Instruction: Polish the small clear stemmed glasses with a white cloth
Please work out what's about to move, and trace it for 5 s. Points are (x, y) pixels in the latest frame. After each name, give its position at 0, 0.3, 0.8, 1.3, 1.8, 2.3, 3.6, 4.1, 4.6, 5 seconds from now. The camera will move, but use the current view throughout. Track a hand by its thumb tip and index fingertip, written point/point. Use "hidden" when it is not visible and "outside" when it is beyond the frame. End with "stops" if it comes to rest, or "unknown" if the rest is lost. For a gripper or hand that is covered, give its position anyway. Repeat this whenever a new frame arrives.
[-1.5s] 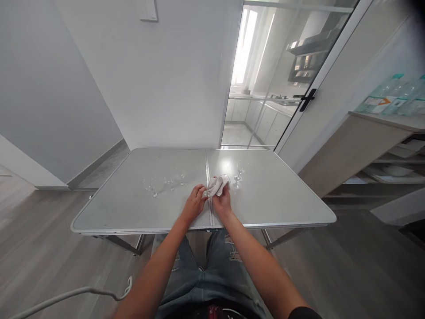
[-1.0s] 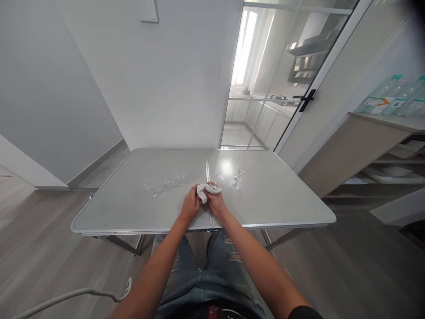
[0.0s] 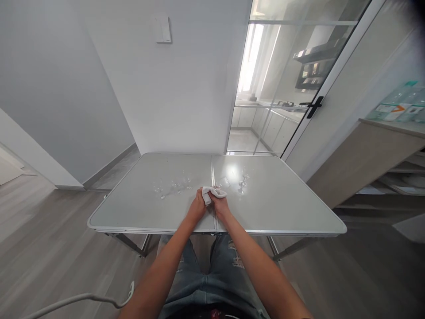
white cloth: (212, 193) (216, 189) (213, 193) (219, 188) (216, 192) (221, 187) (214, 190) (213, 191) (213, 193) (213, 195)
small clear stemmed glass: (212, 194) (213, 191) (212, 193) (214, 190) (213, 193) (215, 190) (199, 197) (192, 198) stops
right hand: (210, 193)/(211, 190) (215, 192)/(219, 187) (209, 195)/(210, 190) (216, 192)/(218, 188) (212, 195)/(215, 189) (218, 189)/(219, 188) (211, 192)/(211, 188) (210, 193)/(209, 190) unknown

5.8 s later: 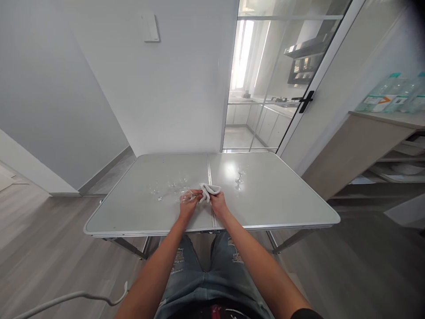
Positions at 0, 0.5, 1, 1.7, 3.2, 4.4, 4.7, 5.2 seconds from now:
white cloth: (209, 191) (209, 191) (208, 192) (221, 196) (261, 183) (252, 181) (255, 181) (244, 190)
small clear stemmed glass: (189, 197) (188, 197) (188, 197) (212, 203) (257, 179) (252, 177) stops
left hand: (201, 194)/(201, 194) (201, 194)/(201, 194) (201, 194)/(201, 194) (198, 192)/(203, 192) (206, 195)/(209, 197) (205, 194)/(208, 199) (205, 193)/(208, 198) (191, 190)/(194, 198)
right hand: (205, 192)/(204, 187) (206, 192)/(205, 188) (205, 193)/(204, 189) (217, 193)/(217, 187) (254, 179)/(254, 178) (249, 177)/(250, 175) (250, 178)/(253, 177) (238, 187)/(240, 188)

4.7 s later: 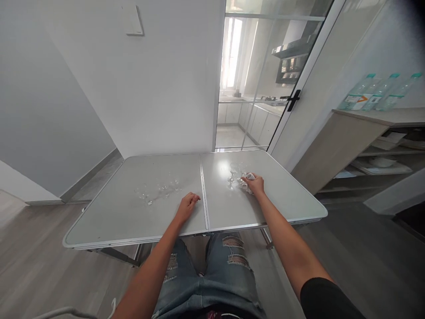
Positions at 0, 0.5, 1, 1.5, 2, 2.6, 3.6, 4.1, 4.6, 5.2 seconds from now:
white cloth: (247, 180) (236, 190) (186, 191) (180, 186) (192, 191) (208, 199) (208, 181) (207, 187) (205, 194) (205, 195)
small clear stemmed glass: (177, 183) (177, 183) (177, 183) (175, 185) (184, 186) (197, 187) (200, 188) (201, 193) (203, 194) (203, 196)
left hand: (197, 196)/(200, 200) (182, 193)/(186, 201) (177, 195)/(181, 201) (178, 194)/(184, 198) (180, 193)/(182, 194) (190, 194)/(190, 191) (194, 196)/(194, 195) (195, 198)/(196, 197) (197, 200)/(198, 198) (198, 201)/(199, 200)
right hand: (242, 177)/(245, 176) (231, 188)/(232, 189) (181, 193)/(184, 193) (174, 191)/(178, 190) unknown

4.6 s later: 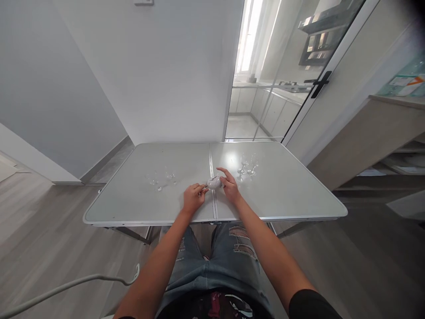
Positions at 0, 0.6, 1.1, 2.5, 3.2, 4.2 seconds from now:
right hand: (222, 176)/(217, 169) (221, 177)/(215, 175) (220, 174)/(219, 172) (229, 187)/(230, 182) (226, 181)/(227, 183) (225, 189)/(225, 182)

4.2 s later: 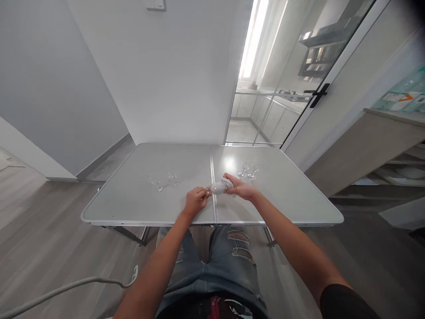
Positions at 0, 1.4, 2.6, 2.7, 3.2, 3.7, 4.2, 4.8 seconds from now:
white cloth: (220, 186) (232, 173) (195, 187) (195, 187) (206, 183) (212, 181) (210, 179) (204, 181)
small clear stemmed glass: (217, 188) (216, 184) (207, 185) (207, 185) (209, 186) (212, 187) (206, 180) (208, 186)
left hand: (210, 193)/(210, 190) (208, 190)/(208, 189) (200, 189)/(201, 188) (199, 189)/(201, 189) (205, 191)/(205, 192) (207, 190)/(207, 189) (200, 185)/(201, 186) (206, 191)/(206, 192)
right hand: (226, 191)/(226, 184) (235, 185)/(232, 185) (205, 192)/(192, 185) (205, 190)/(192, 184) (205, 185)/(208, 186) (215, 170)/(213, 176) (212, 182)/(209, 175) (204, 183)/(208, 187)

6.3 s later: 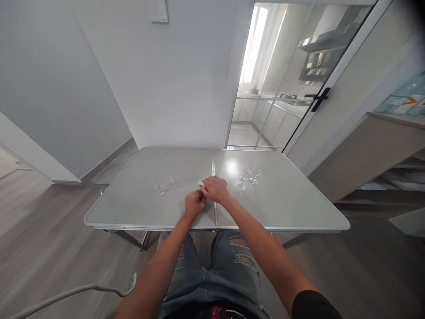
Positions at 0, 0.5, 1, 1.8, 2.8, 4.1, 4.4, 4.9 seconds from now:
white cloth: (202, 184) (216, 189) (210, 191) (211, 193) (212, 192) (218, 191) (212, 192) (213, 190)
small clear stemmed glass: (208, 189) (213, 188) (209, 187) (212, 185) (221, 182) (225, 180) stops
left hand: (204, 195)/(205, 198) (207, 193)/(207, 192) (204, 189)/(206, 187) (206, 195)/(208, 189) (208, 196)/(209, 187) (208, 195)/(208, 185) (207, 198)/(210, 189) (206, 196)/(208, 186)
right hand: (202, 188)/(204, 191) (215, 176)/(214, 182) (212, 192)/(213, 188) (213, 188)/(215, 183) (212, 192)/(216, 179) (222, 185)/(223, 177) (214, 188)/(219, 179) (218, 188)/(224, 176)

